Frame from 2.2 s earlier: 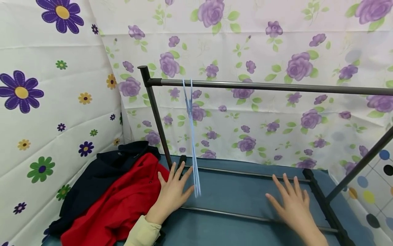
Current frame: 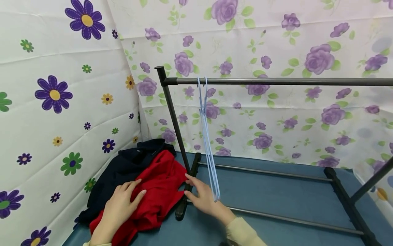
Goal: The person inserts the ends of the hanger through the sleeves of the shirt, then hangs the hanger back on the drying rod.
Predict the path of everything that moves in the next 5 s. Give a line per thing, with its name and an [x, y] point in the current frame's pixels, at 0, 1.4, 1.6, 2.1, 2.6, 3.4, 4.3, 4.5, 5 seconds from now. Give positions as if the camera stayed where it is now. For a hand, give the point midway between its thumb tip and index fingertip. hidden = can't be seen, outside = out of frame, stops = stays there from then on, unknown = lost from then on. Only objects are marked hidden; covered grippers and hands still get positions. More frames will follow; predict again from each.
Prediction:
red shirt: [150, 195] [157, 190] [158, 191] [159, 195] [174, 209] [197, 217] [241, 208] [247, 209] [273, 185]
left hand: [143, 184] [160, 198] [162, 196] [170, 192] [184, 185] [208, 172] [247, 172] [253, 176] [271, 169]
right hand: [183, 181] [167, 196] [168, 195] [174, 188] [191, 178] [216, 167] [254, 163] [259, 164] [279, 159]

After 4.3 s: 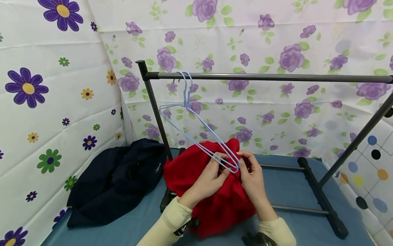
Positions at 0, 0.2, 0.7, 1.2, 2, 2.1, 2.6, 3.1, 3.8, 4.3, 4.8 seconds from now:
red shirt: [215, 190] [221, 192] [243, 172] [237, 192] [231, 196] [231, 195] [235, 193] [235, 192] [233, 195] [231, 197] [233, 200]
left hand: [227, 163] [233, 166] [248, 159] [233, 172] [223, 188] [224, 185] [221, 163] [228, 152] [235, 170] [233, 170] [227, 169]
right hand: [233, 155] [238, 155] [255, 149] [236, 166] [228, 183] [233, 180] [262, 177] [246, 202] [238, 209] [241, 206] [246, 204]

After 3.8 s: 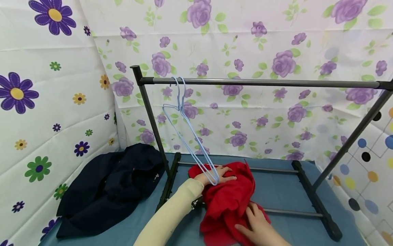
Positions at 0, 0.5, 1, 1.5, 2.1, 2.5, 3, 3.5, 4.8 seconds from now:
red shirt: [228, 200] [227, 201] [229, 204] [230, 195] [224, 177] [208, 182] [210, 194] [214, 207] [216, 210]
left hand: [231, 173] [228, 174] [222, 173] [209, 161] [193, 150] [168, 154] [179, 175] [182, 200] [200, 171]
right hand: [234, 213] [237, 210] [242, 208] [255, 187] [257, 164] [257, 164] [262, 174] [260, 194] [223, 208]

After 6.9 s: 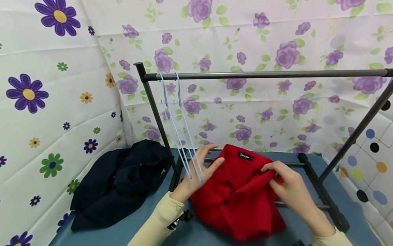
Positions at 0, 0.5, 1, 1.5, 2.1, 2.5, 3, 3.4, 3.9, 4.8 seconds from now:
red shirt: [239, 195] [240, 198] [240, 200] [239, 200] [237, 198] [236, 197] [235, 196] [236, 196] [234, 198] [233, 200]
left hand: [219, 152] [234, 161] [224, 165] [226, 167] [217, 163] [206, 158] [203, 158] [203, 158] [201, 157] [199, 157]
right hand: [262, 173] [257, 176] [258, 176] [258, 180] [262, 181] [263, 177] [259, 174] [258, 175] [254, 173] [251, 165]

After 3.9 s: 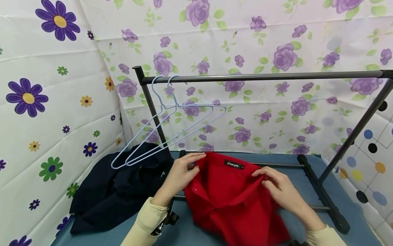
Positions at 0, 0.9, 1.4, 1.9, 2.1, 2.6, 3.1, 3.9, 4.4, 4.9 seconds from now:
left hand: [200, 159] [198, 159] [196, 159] [190, 161] [187, 163] [184, 165] [182, 166] [179, 157] [179, 160] [174, 163]
right hand: [253, 175] [249, 166] [242, 178] [252, 170] [255, 168] [257, 166] [257, 166] [241, 163] [241, 148] [234, 131]

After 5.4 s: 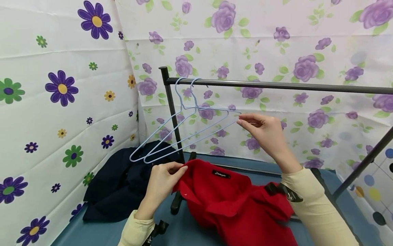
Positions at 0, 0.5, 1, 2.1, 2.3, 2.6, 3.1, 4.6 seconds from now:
red shirt: [233, 205] [235, 204] [235, 203] [234, 204] [234, 204] [234, 204] [235, 204] [243, 207]
light blue wire hanger: [196, 126] [196, 126] [196, 126] [191, 130] [190, 130] [192, 124] [195, 112] [283, 141]
left hand: [185, 166] [187, 164] [188, 164] [193, 163] stops
right hand: [235, 120] [214, 110] [204, 111] [190, 112] [189, 111] [190, 103] [194, 92] [280, 125]

